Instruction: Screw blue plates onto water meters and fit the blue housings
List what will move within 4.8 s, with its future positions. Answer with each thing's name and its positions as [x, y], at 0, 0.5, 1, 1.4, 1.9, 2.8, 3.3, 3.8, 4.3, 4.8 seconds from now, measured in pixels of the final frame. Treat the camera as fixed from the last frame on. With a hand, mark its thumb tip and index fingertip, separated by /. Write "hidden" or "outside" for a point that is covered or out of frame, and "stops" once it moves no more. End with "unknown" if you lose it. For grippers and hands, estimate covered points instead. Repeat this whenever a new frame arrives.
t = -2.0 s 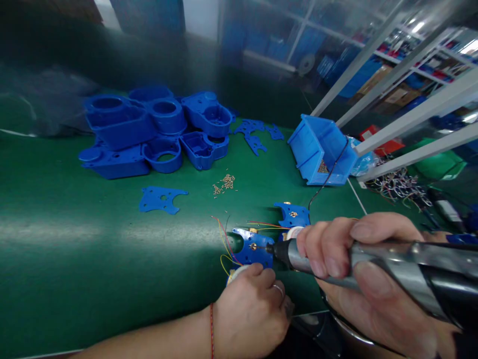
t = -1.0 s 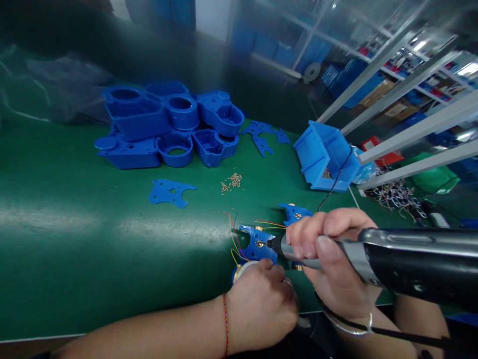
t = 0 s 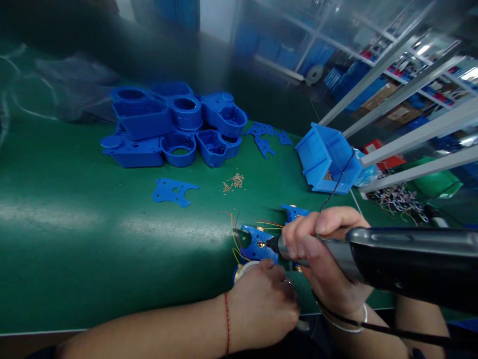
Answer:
electric screwdriver: [362, 255] [392, 277] [441, 183] [311, 191] [313, 201] [309, 199] stops
water meter with blue plate: [251, 262] [250, 260] [258, 259] [258, 278] [232, 262] [137, 202] [136, 199] [168, 199] [179, 202] [200, 203]
left hand: [293, 308]/[293, 304] [287, 305]/[282, 302] [307, 317]/[283, 307] [263, 323]/[265, 257] unknown
right hand: [302, 240]/[324, 231] [302, 256]/[317, 221] [398, 168]/[387, 168] [306, 199]/[311, 197] [303, 202]/[311, 199] stops

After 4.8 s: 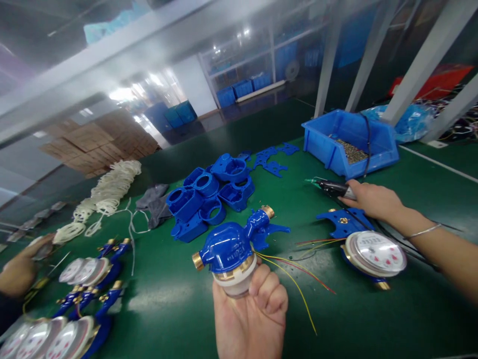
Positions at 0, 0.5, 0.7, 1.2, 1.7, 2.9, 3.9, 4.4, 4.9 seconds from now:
water meter with blue plate: [232, 254] [236, 253] [240, 252] [297, 298] [295, 289] stops
blue plastic housing: [184, 203] [184, 203] [184, 203] [184, 203] [184, 203] [184, 203] hidden [260, 267] [254, 250]
left hand: [227, 265]/[240, 285] [234, 263]/[244, 283] [230, 259]/[244, 282] [309, 321]/[288, 277] [271, 277]/[267, 258] [212, 221]/[210, 214] unknown
right hand: [341, 197]/[351, 191] [341, 196]/[351, 192] [341, 197]/[350, 191] [350, 195]/[346, 183] [375, 221]/[371, 222] unknown

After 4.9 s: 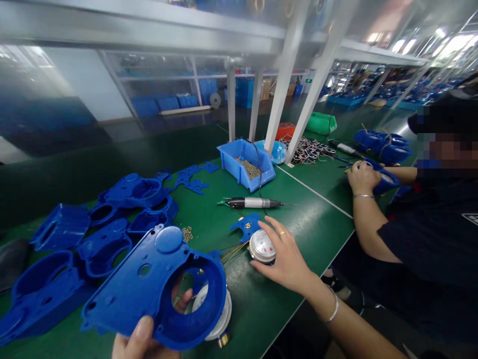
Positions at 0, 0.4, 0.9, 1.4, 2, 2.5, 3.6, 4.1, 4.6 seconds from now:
blue plastic housing: [157, 289] [147, 283] [165, 258] [198, 241] [211, 237] [220, 235] [232, 237] [231, 240] [235, 242]
left hand: [144, 306]/[142, 274] [142, 291]/[127, 269] [165, 266]/[153, 253] [199, 245]/[193, 239] [217, 250]/[201, 238] [226, 246]/[217, 237] [253, 263]/[220, 241] [231, 247]/[223, 234] [252, 264]/[227, 245]
right hand: [256, 259]/[259, 224] [259, 281]/[258, 240] [244, 254]/[245, 256] [243, 250]/[234, 247] [245, 252]/[238, 247] [234, 244]/[233, 251] [248, 247]/[244, 237] [245, 246]/[242, 236] [256, 232]/[249, 219]

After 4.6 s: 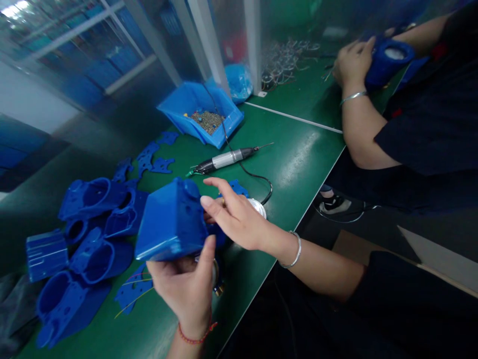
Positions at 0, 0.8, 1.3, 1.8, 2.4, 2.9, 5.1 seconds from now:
water meter with blue plate: [254, 208] [254, 208] [254, 208] [254, 208] [254, 219] [256, 218] [226, 105]
blue plastic housing: [178, 221] [225, 224] [217, 213] [232, 208] [233, 209] [241, 207] [217, 105]
left hand: [212, 232]/[172, 226] [196, 222]/[197, 210] [192, 202]/[193, 209] [197, 207]/[204, 212] [200, 201]/[210, 188] [228, 227]/[215, 180] unknown
right hand: [203, 199]/[203, 184] [213, 187]/[207, 197] [240, 146]/[225, 163] [237, 186]/[230, 179] [250, 205]/[249, 180] [248, 198]/[250, 181] [269, 65]/[270, 86]

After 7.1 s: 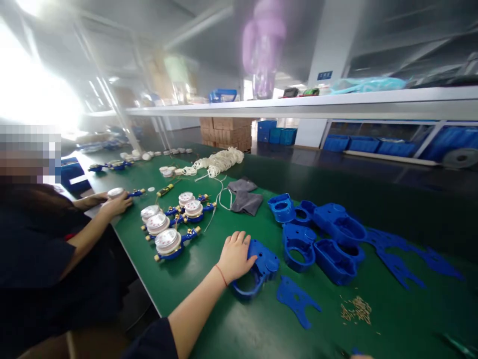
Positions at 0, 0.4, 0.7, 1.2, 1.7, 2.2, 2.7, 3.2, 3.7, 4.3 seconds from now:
blue plastic housing: [255, 269] [256, 268] [258, 271] [255, 272] [250, 266] [327, 297] [326, 301] [328, 303] [328, 304] [338, 322]
left hand: [256, 258]/[253, 238] [259, 256]/[254, 241] [260, 265]/[253, 232] [246, 273]/[245, 266] [251, 267]/[242, 261] [334, 304]/[306, 271] [329, 306]/[310, 287] [326, 301]/[316, 299] [329, 305]/[317, 300] [346, 351]/[327, 326]

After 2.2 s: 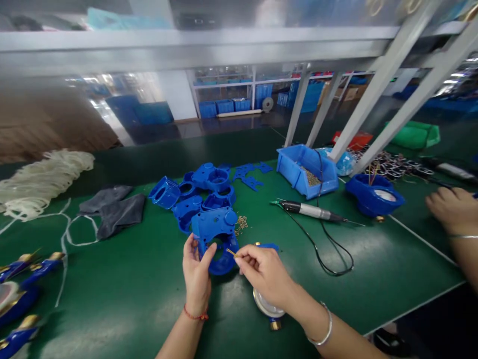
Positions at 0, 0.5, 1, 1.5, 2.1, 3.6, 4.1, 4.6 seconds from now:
blue plastic housing: [217, 237] [212, 243] [213, 244] [213, 245] [220, 251] [252, 269] [264, 287] [258, 284]
left hand: [214, 241]/[196, 233] [204, 250]/[198, 245] [200, 249]/[204, 250] [204, 249]/[205, 249] [220, 268]/[213, 261] [245, 251]/[246, 257] [253, 256]/[251, 257] [237, 268]/[236, 267]
right hand: [237, 259]/[232, 263] [231, 249]/[233, 255] [229, 250]/[232, 255] [232, 247]/[234, 253] [240, 256]/[236, 260] [259, 237]/[243, 245] [308, 240]/[281, 231] [287, 266]/[273, 249]

